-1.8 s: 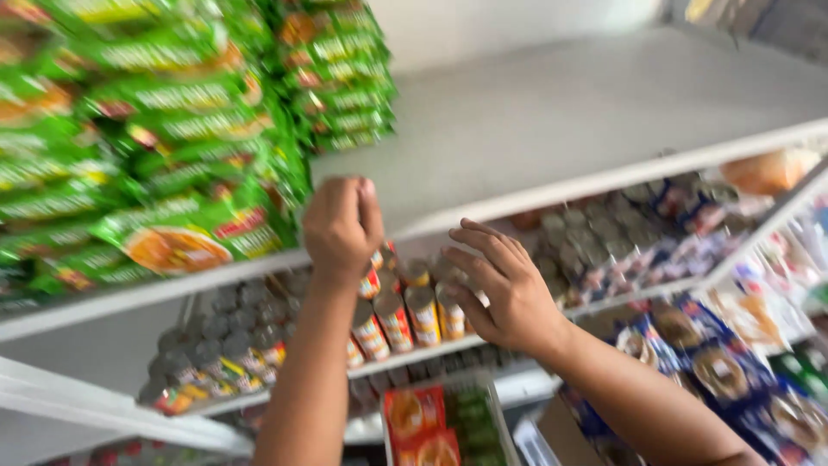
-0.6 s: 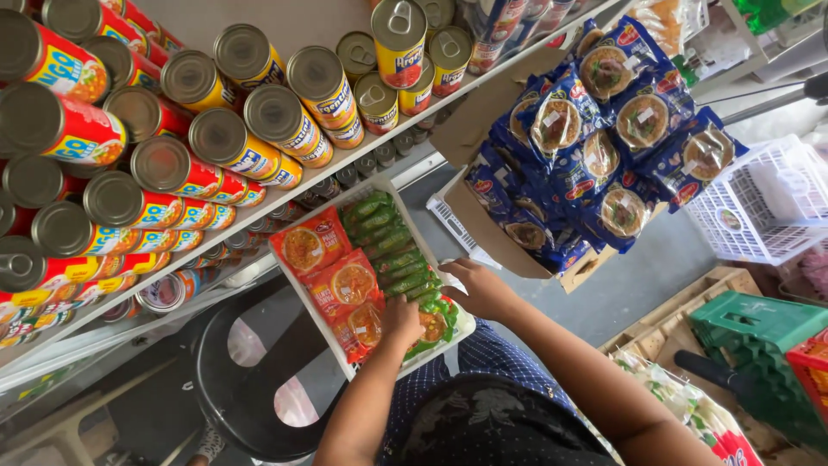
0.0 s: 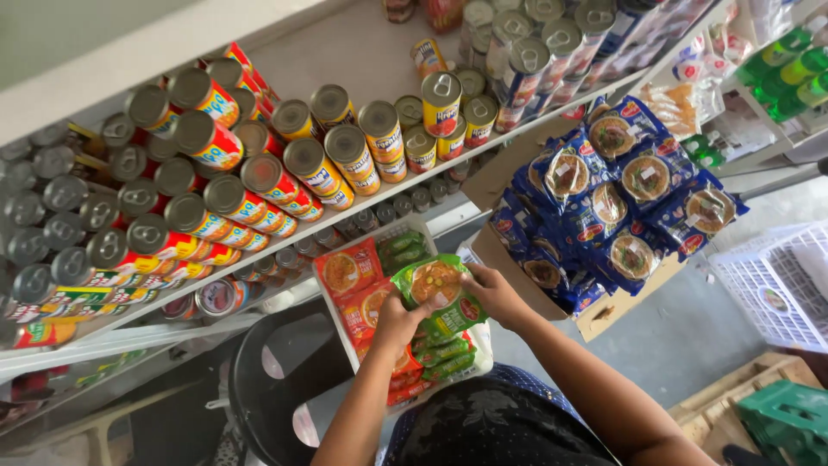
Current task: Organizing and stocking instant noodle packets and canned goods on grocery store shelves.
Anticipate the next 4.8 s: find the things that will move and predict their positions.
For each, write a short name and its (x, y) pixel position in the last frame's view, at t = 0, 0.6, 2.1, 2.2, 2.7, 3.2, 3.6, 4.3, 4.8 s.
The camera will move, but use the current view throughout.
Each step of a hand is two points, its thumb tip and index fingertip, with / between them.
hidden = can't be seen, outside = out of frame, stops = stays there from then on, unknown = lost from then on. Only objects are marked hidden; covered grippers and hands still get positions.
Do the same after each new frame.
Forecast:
green Pancit Canton noodle packet: (437, 295) (419, 296) (410, 292) (425, 271) (377, 274) (308, 271) hidden hidden hidden
left hand: (438, 297)/(427, 287) (371, 256)/(374, 258) (400, 288)/(354, 220) (383, 278)/(353, 229) (331, 270)/(317, 256) (147, 155)/(159, 123) outside (67, 9)/(53, 37) (76, 12)/(57, 41)
right hand: (461, 276)/(454, 270) (468, 284)/(447, 248) (424, 286)/(411, 264) (434, 271)/(414, 256) (405, 322)/(455, 303) (371, 301)/(311, 298) unknown

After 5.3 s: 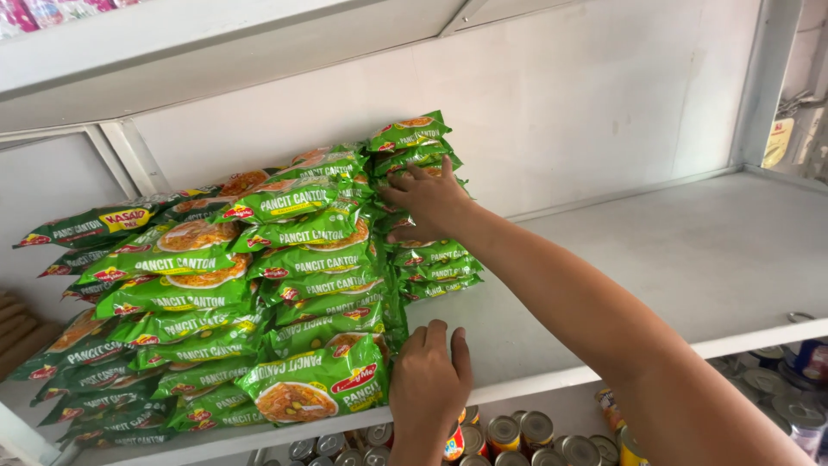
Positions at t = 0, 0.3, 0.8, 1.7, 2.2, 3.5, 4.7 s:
left hand: (460, 332)/(445, 342) (454, 328)/(444, 337) outside/(540, 461) outside outside outside outside
right hand: (390, 243)/(378, 185) (412, 241)/(405, 194) outside outside outside outside outside

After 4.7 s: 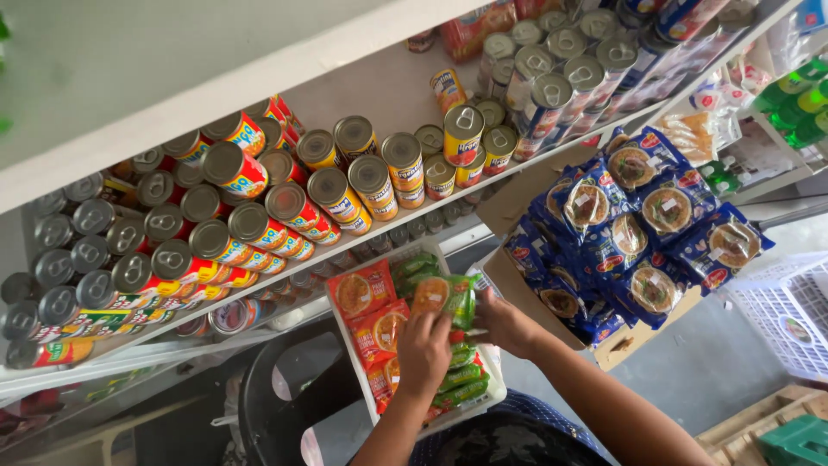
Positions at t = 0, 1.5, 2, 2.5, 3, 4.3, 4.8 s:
green Pancit Canton noodle packet: (446, 300) (389, 334) hidden hidden hidden hidden hidden
left hand: (442, 328)/(446, 314) (259, 301)/(272, 312) outside (92, 32)/(67, 30) (114, 51)/(85, 47) (354, 287)/(357, 279) (438, 349)/(438, 343)
right hand: (490, 289)/(458, 291) (400, 384)/(391, 393) (297, 84)/outside unknown

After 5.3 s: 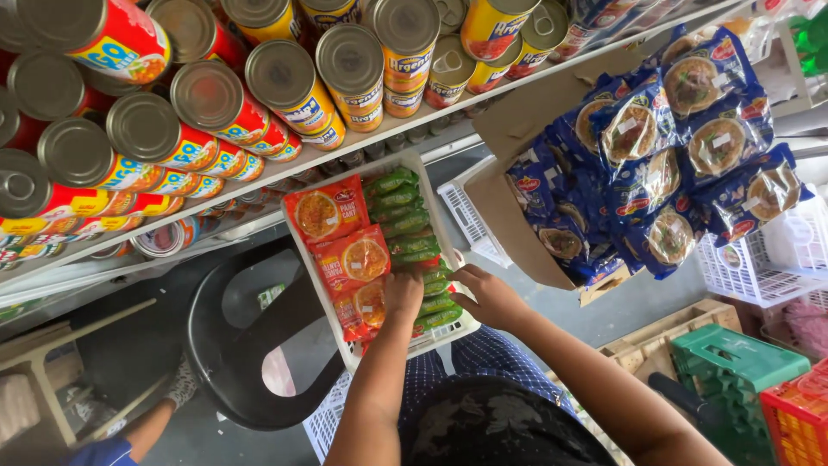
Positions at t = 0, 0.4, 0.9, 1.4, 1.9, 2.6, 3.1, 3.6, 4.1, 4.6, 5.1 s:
green Pancit Canton noodle packet: (435, 287) (429, 290) (432, 318) (431, 426) outside outside hidden hidden hidden hidden hidden
left hand: (415, 278)/(415, 275) (404, 288)/(409, 286) (410, 335)/(417, 323) (335, 314)/(340, 305) (372, 325)/(353, 268) (270, 368)/(282, 318) unknown
right hand: (452, 296)/(448, 279) (453, 280)/(450, 264) (475, 229)/(429, 234) (486, 276)/(442, 258) (458, 320)/(440, 267) (460, 283)/(439, 232) unknown

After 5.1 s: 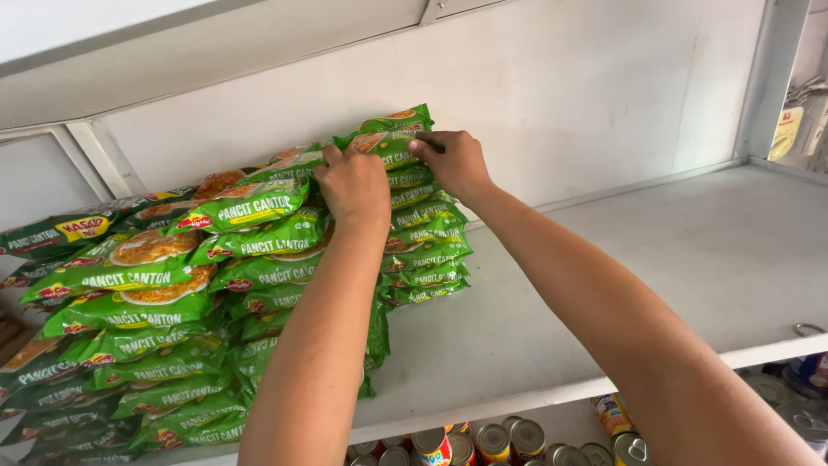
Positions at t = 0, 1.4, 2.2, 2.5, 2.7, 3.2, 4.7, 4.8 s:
green Pancit Canton noodle packet: hidden hidden outside outside outside outside (454, 301) (441, 302)
left hand: (363, 173)/(360, 176) outside outside outside outside outside (398, 280)/(391, 286) (392, 282)/(382, 292)
right hand: (408, 145)/(415, 137) outside outside outside outside outside (489, 273)/(485, 270) (478, 283)/(488, 262)

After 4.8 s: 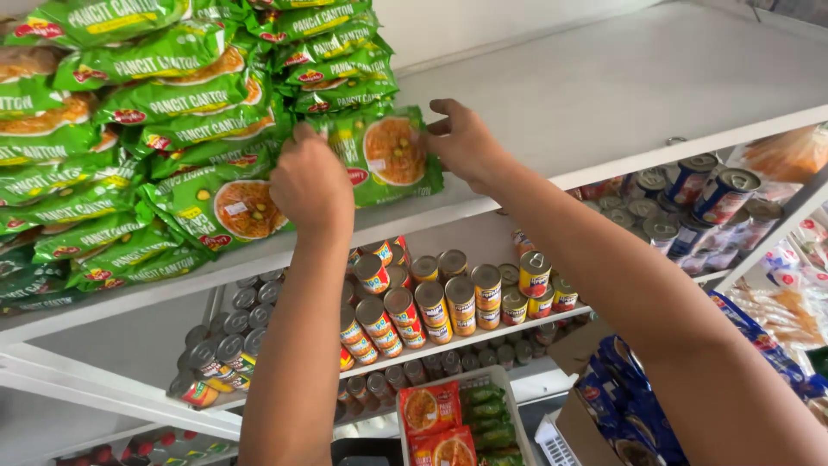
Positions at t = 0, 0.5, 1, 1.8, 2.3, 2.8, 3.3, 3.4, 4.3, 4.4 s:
green Pancit Canton noodle packet: outside outside outside outside outside outside (499, 421) (503, 386) (470, 365) (469, 367)
left hand: (319, 133)/(309, 145) (362, 183)/(369, 178) (351, 179)/(358, 182) (468, 357)/(471, 348) outside outside (501, 448)/(495, 436) (495, 414)/(490, 390) (416, 353)/(418, 360) (428, 359)/(425, 359)
right hand: (413, 132)/(425, 112) (407, 174)/(397, 149) (402, 166)/(384, 146) (495, 346)/(490, 324) (536, 445)/(533, 428) (537, 443)/(533, 429) (552, 430)/(553, 446) (545, 405)/(530, 426) (506, 352)/(487, 344) (505, 352)/(486, 345)

